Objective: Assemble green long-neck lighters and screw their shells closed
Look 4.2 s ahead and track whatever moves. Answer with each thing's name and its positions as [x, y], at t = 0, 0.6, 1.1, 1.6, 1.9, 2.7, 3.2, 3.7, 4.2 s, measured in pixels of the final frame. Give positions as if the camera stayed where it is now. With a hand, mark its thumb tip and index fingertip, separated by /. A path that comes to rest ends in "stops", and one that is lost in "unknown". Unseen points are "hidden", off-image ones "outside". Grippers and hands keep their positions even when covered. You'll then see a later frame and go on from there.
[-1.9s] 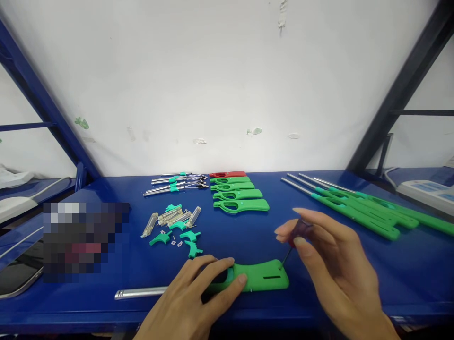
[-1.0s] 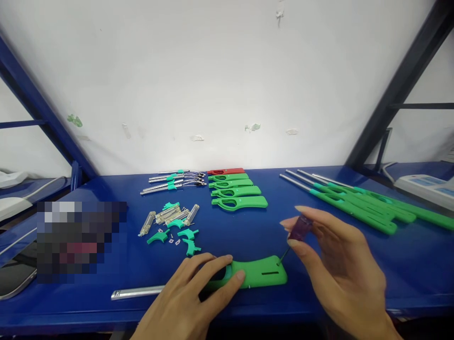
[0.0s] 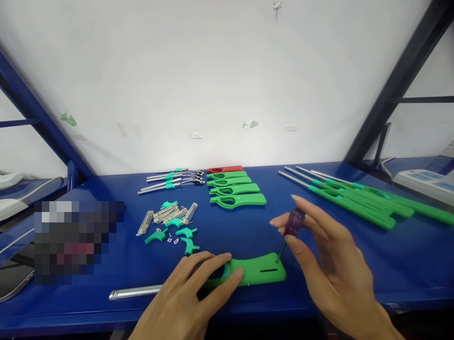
purple-handled screwdriver: [289, 232] [295, 241] [293, 241] [292, 233] [292, 237] [297, 237] [298, 230] [295, 227] [289, 234]
right hand: [287, 240]/[297, 202] [283, 245]/[299, 216] [283, 245]/[297, 214] [287, 245]/[295, 211] [288, 244]/[297, 213] [286, 241]/[309, 208] [287, 237]/[312, 197] [291, 236]/[307, 198] [287, 243]/[296, 202]

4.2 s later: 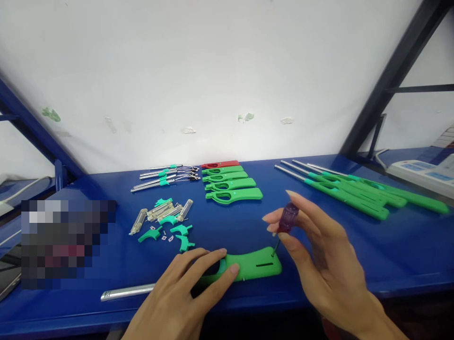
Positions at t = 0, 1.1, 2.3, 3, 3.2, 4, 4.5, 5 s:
purple-handled screwdriver: [284, 229] [294, 231] [292, 232] [289, 230] [290, 230] [291, 228] [287, 227] [286, 232]
right hand: [282, 238]/[291, 196] [285, 235]/[307, 206] [282, 239]/[302, 208] [284, 240]/[300, 204] [285, 238]/[299, 203] [285, 238]/[298, 205] [286, 239]/[295, 201] [283, 237]/[291, 210]

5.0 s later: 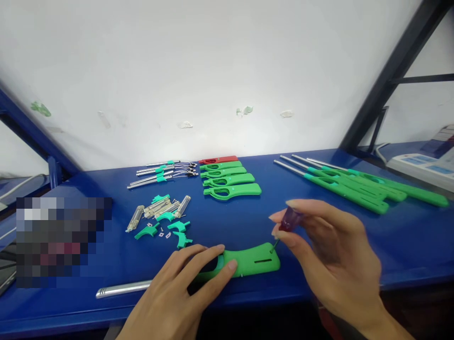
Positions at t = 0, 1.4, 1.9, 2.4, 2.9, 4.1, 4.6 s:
green long-neck lighter: [216, 265] [212, 268] [210, 265] [210, 264] [210, 267] [219, 280] [217, 263]
green lighter shell half: [247, 261] [240, 263] [238, 261] [238, 260] [239, 262] [255, 272] [246, 253]
purple-handled screwdriver: [284, 228] [286, 234] [287, 230] [287, 234] [288, 229] [283, 213] [283, 213]
left hand: [182, 287]/[236, 263] [188, 298]/[198, 260] [179, 285]/[193, 266] [178, 271]/[180, 292] [184, 283]/[187, 280] [191, 291]/[197, 286] [186, 273]/[192, 269]
right hand: [281, 233]/[290, 205] [273, 239]/[297, 221] [275, 235]/[295, 212] [276, 235]/[290, 217] [277, 234]/[290, 210] [256, 285]/[250, 265] [267, 252]/[257, 245]

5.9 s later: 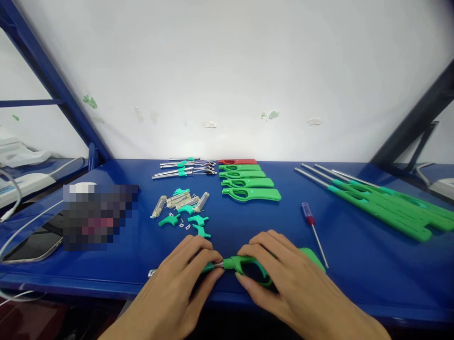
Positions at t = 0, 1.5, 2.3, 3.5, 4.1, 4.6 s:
green lighter shell half: [268, 263] [269, 261] [271, 253] [269, 254] [269, 261] [271, 267]
left hand: [215, 265]/[228, 260] [210, 260]/[225, 255] [210, 258]/[220, 257] [216, 260]/[220, 249] [214, 256]/[221, 248] [215, 258]/[227, 259]
right hand: [242, 271]/[239, 262] [246, 287]/[236, 257] [282, 256]/[277, 244] [281, 254]/[275, 247] [275, 266]/[266, 251] [267, 282]/[259, 257]

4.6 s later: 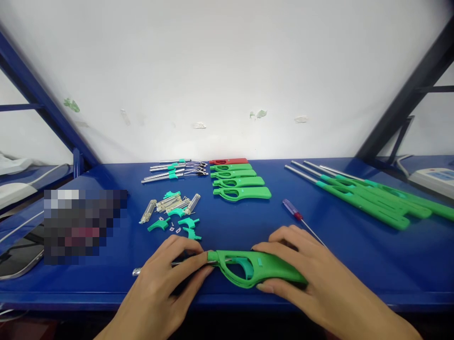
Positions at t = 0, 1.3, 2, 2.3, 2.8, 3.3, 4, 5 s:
green long-neck lighter: [236, 269] [233, 268] [228, 264] [233, 266] [238, 270] [238, 267] [236, 265] [235, 259]
green lighter shell half: [261, 265] [253, 262] [256, 250] [257, 243] [288, 242] [301, 241] [302, 243] [313, 227]
left hand: [205, 261]/[217, 260] [204, 260]/[221, 258] [204, 260]/[224, 253] [203, 261]/[223, 254] [205, 262]/[219, 257] [209, 265]/[216, 255] stops
right hand: [257, 280]/[249, 256] [233, 292]/[231, 254] [233, 263]/[227, 235] [236, 249]/[231, 225] [261, 220]/[265, 194] [285, 210]/[294, 173] [291, 210]/[289, 202] [325, 201]/[319, 191]

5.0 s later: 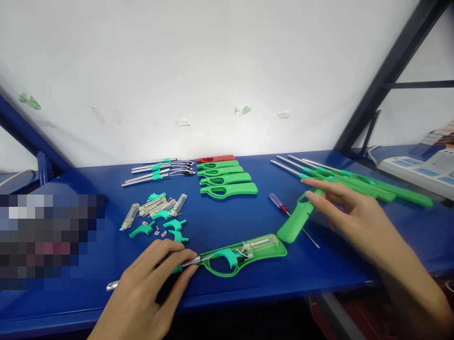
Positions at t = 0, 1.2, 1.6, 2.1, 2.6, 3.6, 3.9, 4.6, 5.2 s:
green long-neck lighter: [222, 258] [216, 248] [216, 247] [217, 248] [216, 249] [212, 257] [210, 258] [220, 267] [217, 260]
green lighter shell half: [297, 218] [279, 208] [281, 213] stops
small metal screw: hidden [272, 245] [272, 245] [272, 243] [270, 243] [181, 207] hidden hidden hidden
left hand: [193, 264]/[199, 257] [186, 260]/[190, 251] [187, 259]/[190, 251] [187, 258]/[191, 251] [186, 256]/[192, 253] [184, 259]/[194, 258] [182, 260]/[193, 258] [188, 264]/[202, 261] [182, 249]/[195, 248]
right hand: [306, 193]/[301, 184] [298, 200]/[296, 201] [289, 218]/[290, 220] [277, 241]/[274, 246] [275, 238]/[272, 244] [178, 207]/[189, 206] [227, 269]/[218, 236] [241, 274]/[234, 254] [239, 266]/[234, 254]

